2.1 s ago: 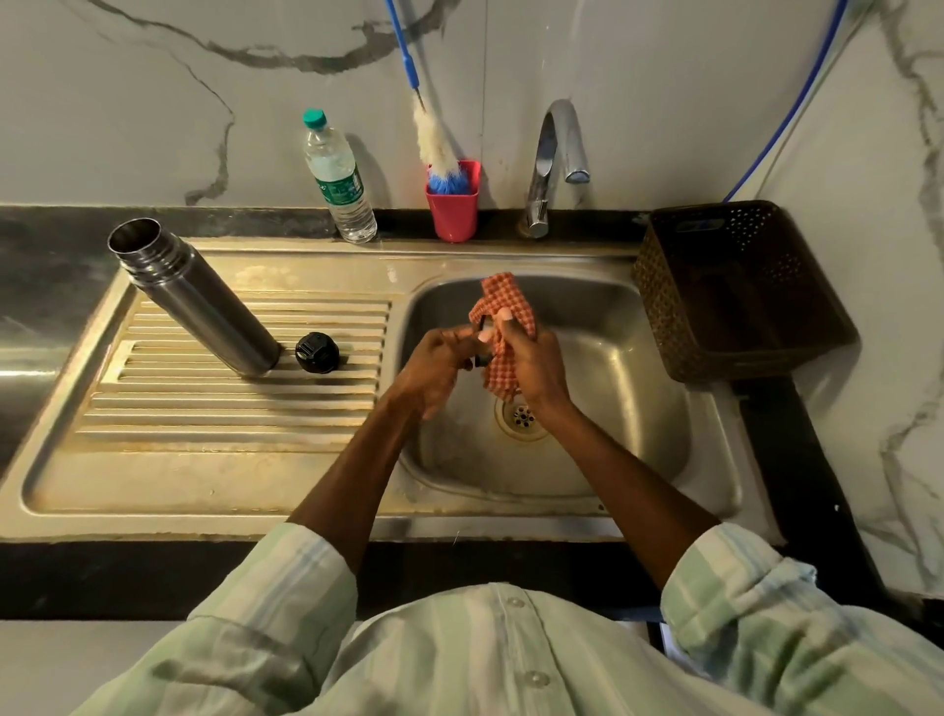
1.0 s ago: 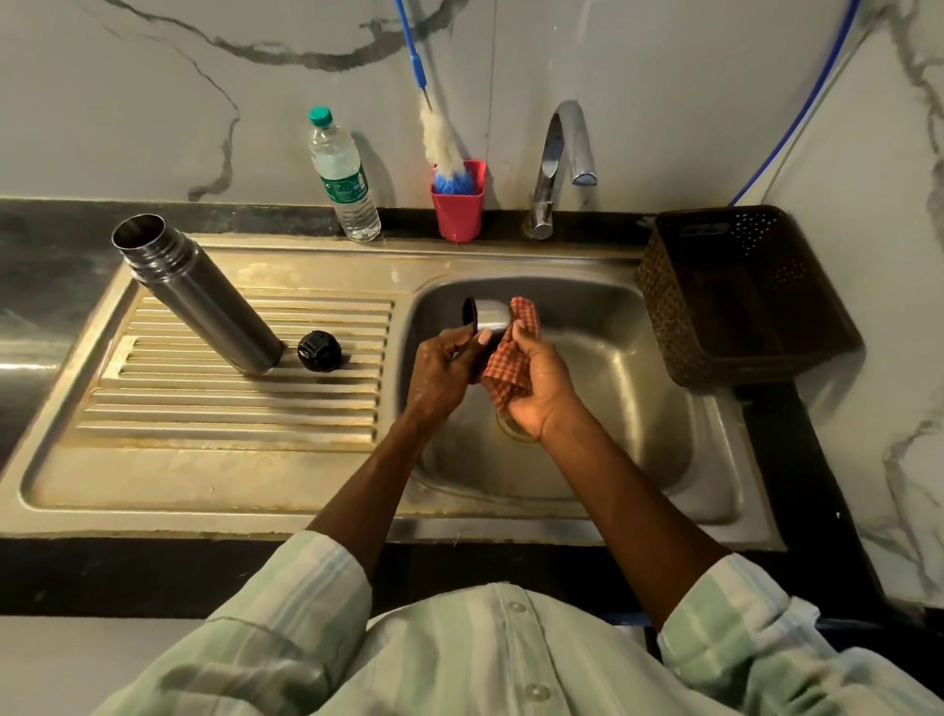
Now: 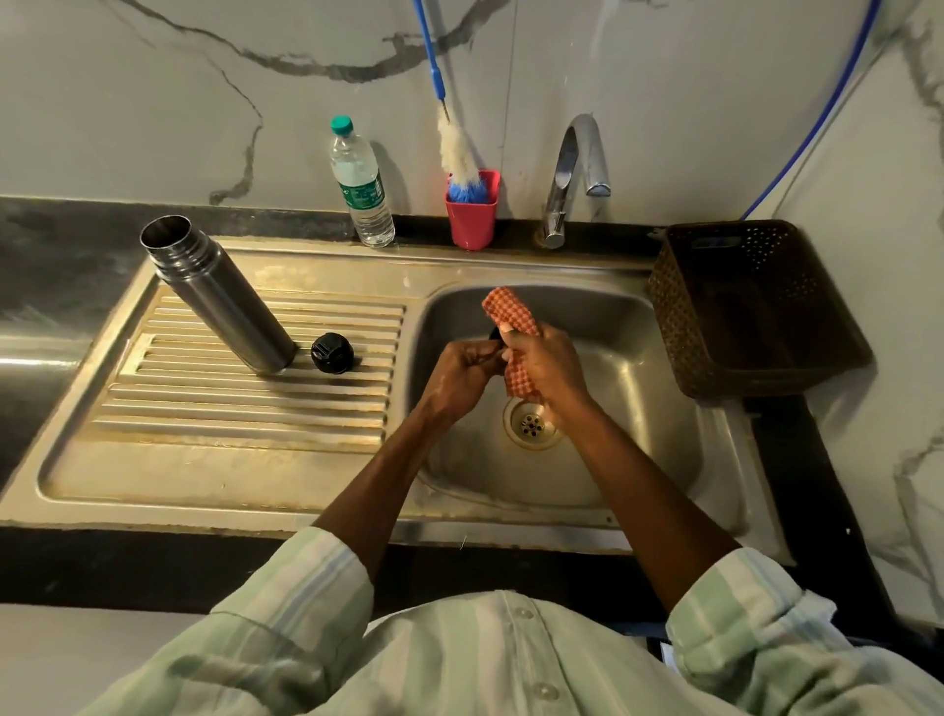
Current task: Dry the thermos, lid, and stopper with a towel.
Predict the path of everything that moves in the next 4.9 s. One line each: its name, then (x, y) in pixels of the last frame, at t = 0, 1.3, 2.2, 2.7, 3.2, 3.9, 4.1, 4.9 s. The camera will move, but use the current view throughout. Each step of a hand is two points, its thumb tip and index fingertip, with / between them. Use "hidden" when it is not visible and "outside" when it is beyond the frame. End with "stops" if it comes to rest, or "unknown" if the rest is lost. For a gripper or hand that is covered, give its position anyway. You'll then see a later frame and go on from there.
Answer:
red checkered towel: (515, 337) (450, 375) (434, 372) (523, 351) (523, 363) (530, 348) (537, 348) (526, 338)
steel thermos lid: (500, 344) (345, 388) (328, 409) (318, 420) stops
black thermos stopper: (332, 353) (332, 353) (332, 350) (438, 331) (499, 371) (497, 355) (499, 350) (500, 341)
left hand: (506, 356)/(520, 361) (321, 394)/(336, 389) (359, 363)/(321, 348) (460, 346)/(434, 320) (509, 373)/(523, 368) (520, 358)/(529, 346) (519, 352)/(524, 337) (506, 349)/(512, 336)
right hand: (505, 330)/(501, 332) (459, 363)/(449, 361) (440, 361)/(428, 357) (518, 344)/(518, 335) (512, 355)/(514, 340) (532, 327)/(514, 331) (537, 328)/(523, 329) (526, 325)/(519, 335)

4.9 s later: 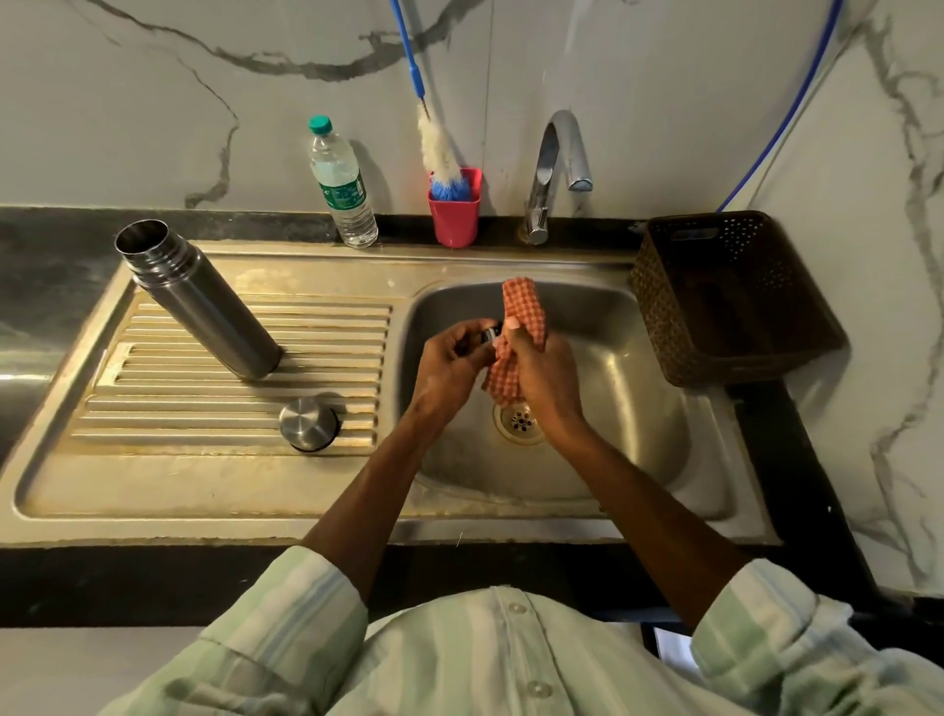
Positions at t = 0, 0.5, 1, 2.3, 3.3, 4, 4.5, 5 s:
red checkered towel: (515, 334) (513, 337) (512, 328) (498, 329) (510, 357) (694, 302) (710, 313) (710, 313)
black thermos stopper: (488, 338) (487, 340) (482, 334) (479, 357) (488, 373) (594, 336) (633, 346) (514, 355)
left hand: (495, 345)/(500, 333) (496, 338)/(505, 332) (490, 350)/(475, 344) (476, 338)/(480, 345) (489, 355)/(491, 364) (605, 325)/(591, 329) (653, 335)/(626, 342) (535, 355)/(502, 348)
right hand: (514, 321)/(508, 331) (511, 318)/(499, 327) (503, 321)/(503, 333) (489, 331)/(488, 323) (511, 367)/(506, 360) (724, 287)/(712, 289) (740, 290)/(737, 289) (570, 343)/(557, 319)

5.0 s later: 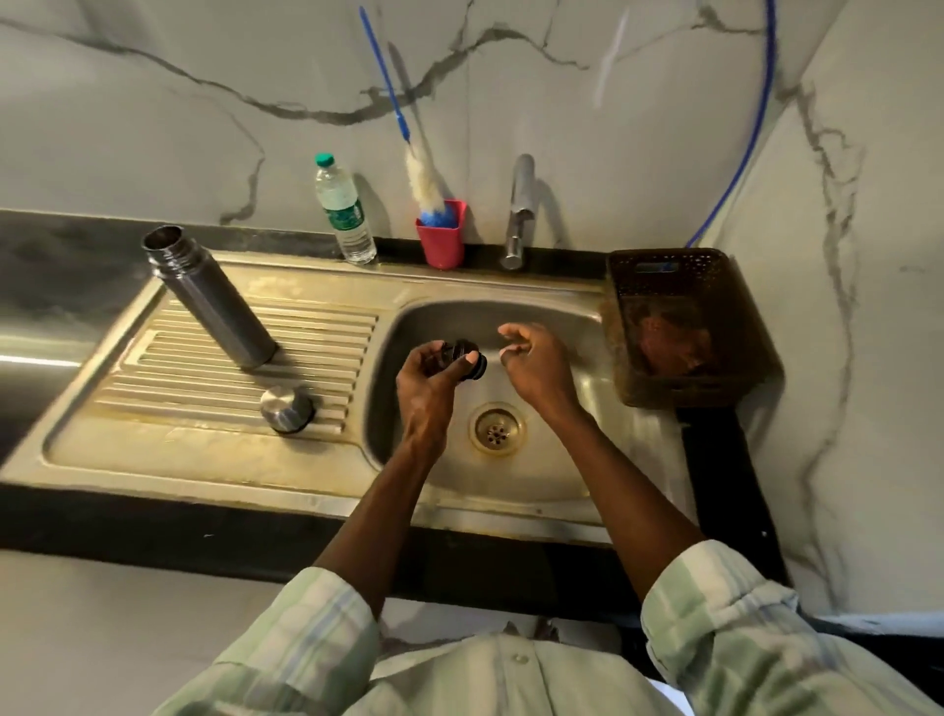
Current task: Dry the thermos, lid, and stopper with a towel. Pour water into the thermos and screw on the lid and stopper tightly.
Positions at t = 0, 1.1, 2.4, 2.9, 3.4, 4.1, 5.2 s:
black thermos stopper: (462, 359) (271, 361) stops
clear plastic water bottle: (344, 213) (344, 213) (344, 213) (341, 213) (337, 239) (240, 348) (172, 346)
green bottle cap: (325, 159) (325, 159) (325, 159) (319, 157) (323, 188) hidden (99, 268)
left hand: (472, 357)/(448, 351) (273, 374)/(265, 348) (250, 276)/(245, 250) (296, 233)/(278, 209) (326, 250)/(291, 204) (228, 327)/(195, 289) (152, 338)/(132, 296)
right hand: (509, 350)/(500, 329) (308, 358)/(299, 362) (299, 228)/(306, 236) (294, 154)/(325, 137) (295, 178)/(328, 188) (136, 242)/(196, 272) (53, 285)/(73, 257)

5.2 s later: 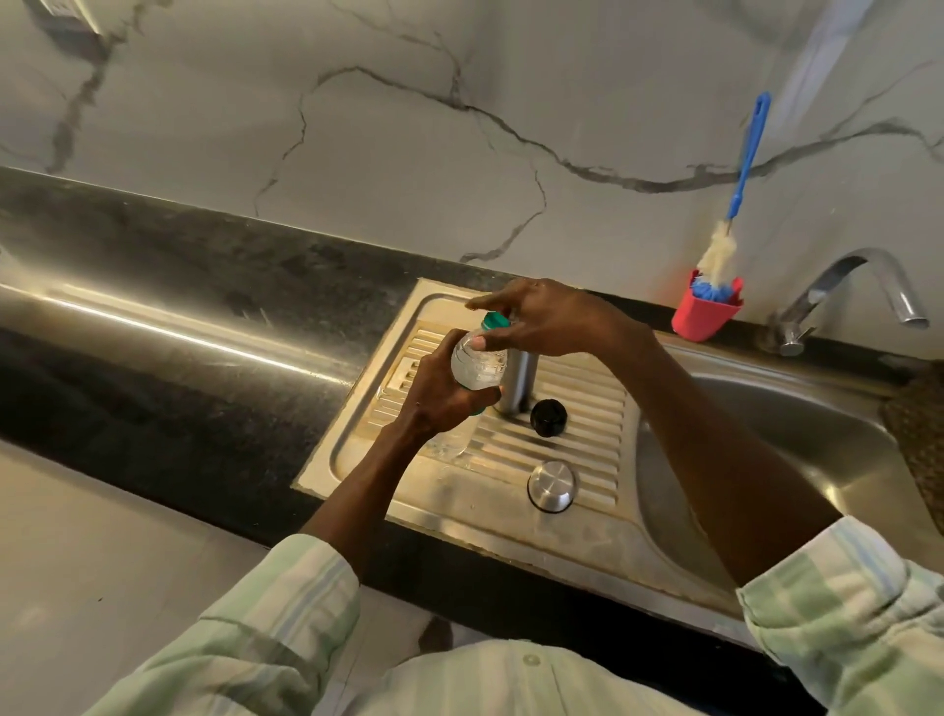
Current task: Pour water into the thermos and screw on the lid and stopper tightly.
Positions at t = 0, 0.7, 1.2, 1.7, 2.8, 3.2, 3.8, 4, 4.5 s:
clear plastic water bottle: (468, 387) (455, 308) (437, 290) (433, 272) (433, 276) (433, 273) stops
left hand: (502, 388)/(482, 342) (482, 336)/(465, 277) (467, 315)/(472, 258) (455, 301)/(478, 246) (455, 303)/(475, 249) (452, 303)/(476, 247) (452, 298)/(478, 242) stops
right hand: (475, 336)/(471, 306) (571, 259)/(566, 297) (500, 326)/(523, 290) stops

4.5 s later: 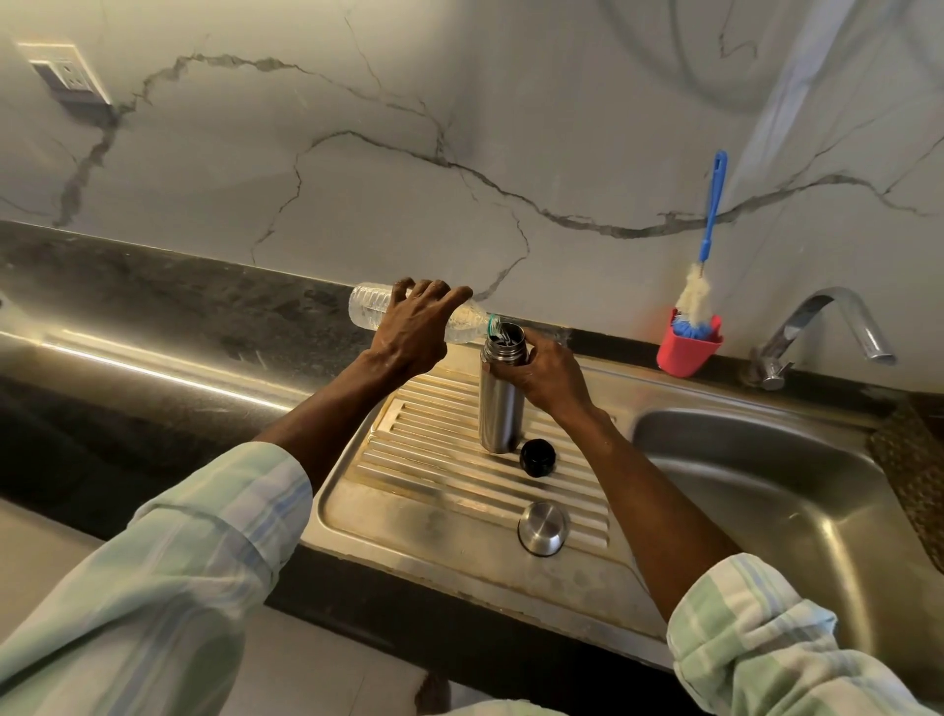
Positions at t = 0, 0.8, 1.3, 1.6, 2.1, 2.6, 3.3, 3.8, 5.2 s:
left hand: (435, 340)/(464, 291) (432, 339)/(463, 291) (432, 338)/(465, 290) (433, 335)/(467, 288) (433, 335)/(467, 288) (433, 332)/(469, 287) (434, 332)/(469, 287) (434, 330)/(469, 286) (438, 321)/(474, 282)

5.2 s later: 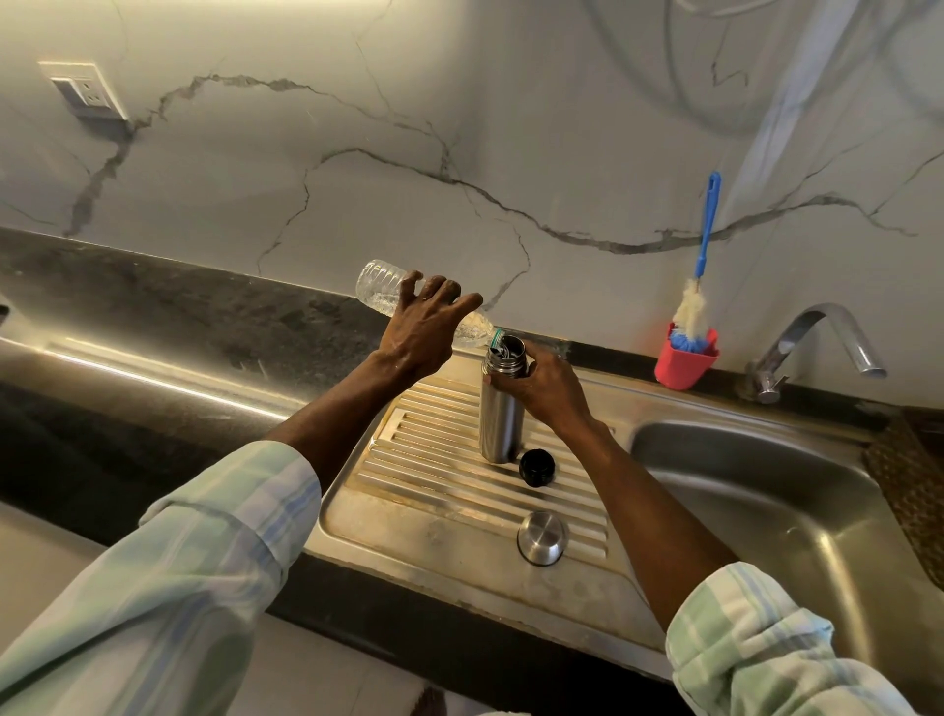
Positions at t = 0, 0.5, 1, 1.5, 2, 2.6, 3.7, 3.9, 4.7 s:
clear plastic water bottle: (426, 307) (428, 304) (428, 301) (433, 294) (447, 278) (464, 269) (482, 417) (519, 452) (726, 568)
green bottle cap: hidden hidden hidden hidden hidden hidden (571, 380) (602, 381) (789, 501)
left hand: (441, 331)/(476, 294) (443, 329)/(479, 293) (445, 327)/(483, 291) (448, 323)/(484, 291) (456, 325)/(491, 303) (469, 318)/(509, 299) (511, 427)/(484, 385) (545, 465)/(528, 417) (760, 601)/(749, 530)
right hand: (486, 375)/(508, 340) (487, 376)/(508, 341) (487, 374)/(508, 341) (486, 375)/(508, 341) (485, 375)/(509, 343) (485, 376)/(508, 346) (545, 377)/(563, 372) (584, 383)/(587, 363) (794, 512)/(776, 475)

